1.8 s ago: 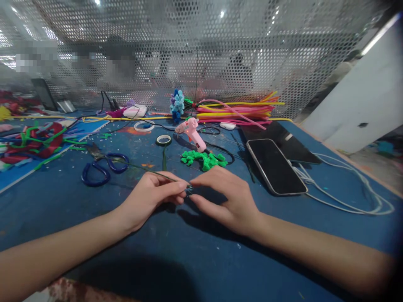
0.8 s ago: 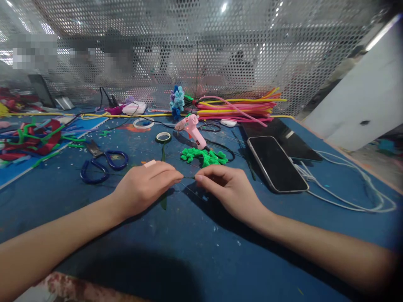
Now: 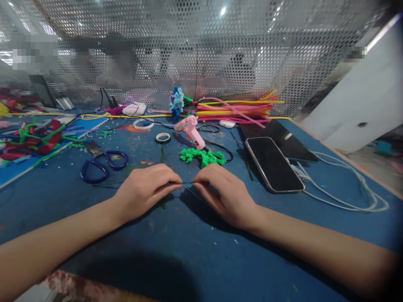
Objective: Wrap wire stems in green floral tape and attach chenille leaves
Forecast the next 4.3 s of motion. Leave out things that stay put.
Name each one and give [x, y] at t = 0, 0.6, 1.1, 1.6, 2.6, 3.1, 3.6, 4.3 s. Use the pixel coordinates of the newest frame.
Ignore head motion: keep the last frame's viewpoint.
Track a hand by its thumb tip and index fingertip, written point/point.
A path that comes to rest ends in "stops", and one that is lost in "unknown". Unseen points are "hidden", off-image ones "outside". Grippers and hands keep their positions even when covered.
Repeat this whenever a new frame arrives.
green tape-wrapped wire stem: [184, 183] [183, 184] [186, 187] [203, 171] [195, 167] [199, 163] stops
left hand: [179, 187]/[182, 183] [179, 184]/[180, 185] [182, 188]/[183, 187] [209, 174]/[212, 172] [215, 174]/[214, 176] [212, 168]/[211, 169] [212, 170]/[214, 169] [215, 168]/[210, 171]
right hand: [196, 184]/[194, 187] [198, 188]/[190, 186] [192, 183]/[194, 194] [219, 171]/[223, 186] [238, 174]/[222, 174] [226, 167]/[230, 180] [224, 168]/[222, 172] [226, 164]/[227, 177]

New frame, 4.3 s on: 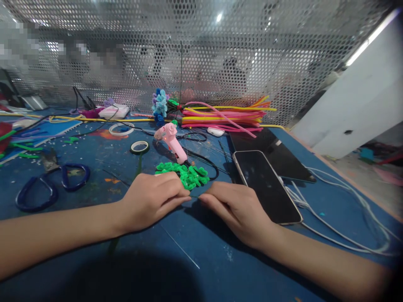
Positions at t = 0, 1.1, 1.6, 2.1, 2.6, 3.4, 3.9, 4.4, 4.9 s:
green tape-wrapped wire stem: [170, 192] [169, 192] [168, 193] [166, 190] [160, 189] [156, 193] stops
left hand: [188, 198]/[185, 200] [187, 199]/[185, 200] [187, 199]/[187, 200] [186, 194]/[182, 197] [187, 192]/[187, 192] [190, 199]/[191, 197] [188, 201]/[187, 203] [190, 196]/[189, 199] [190, 199]/[189, 200]
right hand: [200, 197]/[205, 210] [198, 200]/[207, 209] [201, 201]/[196, 201] [204, 193]/[201, 202] [206, 192]/[203, 190] [200, 196]/[196, 195] [199, 197]/[195, 200] [201, 226]/[194, 224] [198, 200]/[201, 193]

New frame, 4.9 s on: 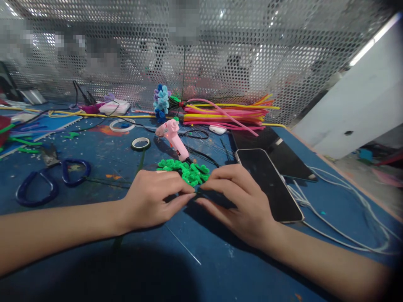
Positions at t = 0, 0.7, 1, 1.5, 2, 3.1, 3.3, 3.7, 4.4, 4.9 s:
left hand: [192, 196]/[191, 196] [191, 198]/[191, 198] [191, 197]/[190, 199] [193, 191]/[191, 197] [191, 190]/[189, 193] [192, 198]/[189, 198] [192, 198]/[189, 199] [190, 198]/[188, 200] [191, 194]/[189, 198] [188, 197]/[199, 190]
right hand: [200, 197]/[203, 189] [198, 197]/[196, 195] [199, 197]/[198, 196] [201, 203]/[200, 202] [201, 197]/[204, 200] [202, 192]/[201, 197] [202, 193]/[201, 198] [203, 195]/[200, 200] [202, 203]/[200, 200] [203, 202]/[203, 202]

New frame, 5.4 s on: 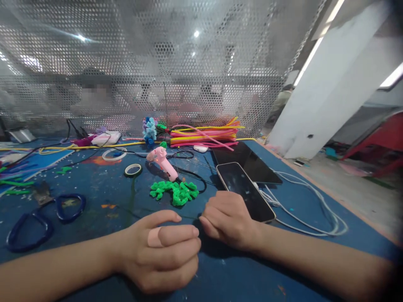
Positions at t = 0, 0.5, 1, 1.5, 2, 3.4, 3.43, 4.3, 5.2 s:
green tape-wrapped wire stem: [151, 211] [143, 215] [222, 204] [216, 197] hidden hidden hidden hidden hidden
bare silver wire stem: [174, 259] [174, 259] [174, 259] [174, 259] [174, 259] [191, 258] [192, 255] [161, 152] [228, 160]
left hand: [187, 267]/[196, 266] [185, 293]/[198, 292] [114, 205]/[129, 208] [116, 218]/[135, 222] [116, 213]/[130, 211] [118, 209]/[130, 208] [117, 210]/[129, 210] [135, 253]/[134, 257] [182, 212]/[188, 213]
right hand: [200, 217]/[210, 227] [193, 223]/[192, 221] [235, 227]/[247, 248] [215, 220]/[231, 232] [203, 177]/[202, 173] [245, 282]/[235, 272] [248, 284]/[236, 273] [204, 245]/[187, 212] [204, 191]/[201, 193]

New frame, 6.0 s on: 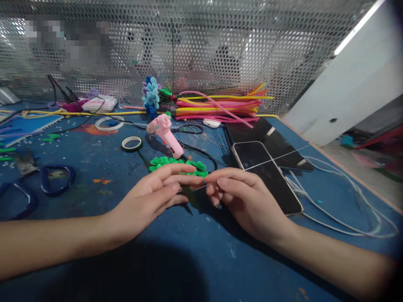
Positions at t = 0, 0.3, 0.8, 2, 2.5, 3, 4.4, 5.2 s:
bare silver wire stem: [258, 165] [257, 172] [251, 170] [248, 167] [248, 169] [235, 254] [246, 226] [327, 281]
green floral tape roll: [132, 143] [132, 144] [131, 145] [127, 146] [127, 146] [118, 144] [90, 159] [99, 162]
left hand: [185, 182]/[195, 170] [189, 191]/[184, 171] [186, 188]/[181, 170] [173, 189]/[180, 169] [148, 204]/[159, 201] [121, 153]/[124, 152] [162, 198]/[180, 185] [219, 213]/[213, 225]
right hand: [215, 183]/[207, 182] [206, 194]/[198, 193] [201, 197]/[195, 197] [207, 185]/[204, 185] [211, 177]/[204, 182] [178, 195]/[173, 189] [196, 224]/[227, 230] [209, 238]/[239, 238]

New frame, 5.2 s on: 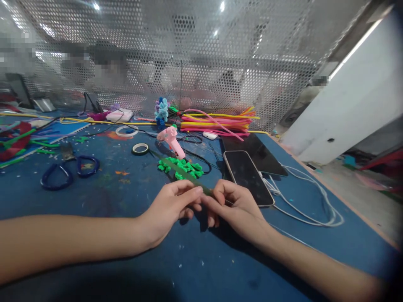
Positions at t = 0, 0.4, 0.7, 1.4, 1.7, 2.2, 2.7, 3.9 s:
bare silver wire stem: [264, 224] [249, 199] [259, 198] [263, 191] [265, 191] [265, 199] [261, 193] [263, 194]
green floral tape roll: [140, 149] [141, 150] [143, 152] [148, 154] [148, 154] [147, 154] [150, 156] [151, 156]
left hand: [206, 187]/[203, 197] [198, 184]/[194, 190] [205, 193]/[199, 196] [207, 198]/[202, 197] [206, 202]/[201, 199] [202, 200]/[203, 198] [202, 200]/[204, 202] [207, 204]/[205, 200]
right hand: [199, 202]/[219, 205] [227, 183]/[214, 192] [236, 170]/[226, 210] [232, 167]/[228, 207] [230, 168]/[227, 208] [209, 202]/[210, 199] stops

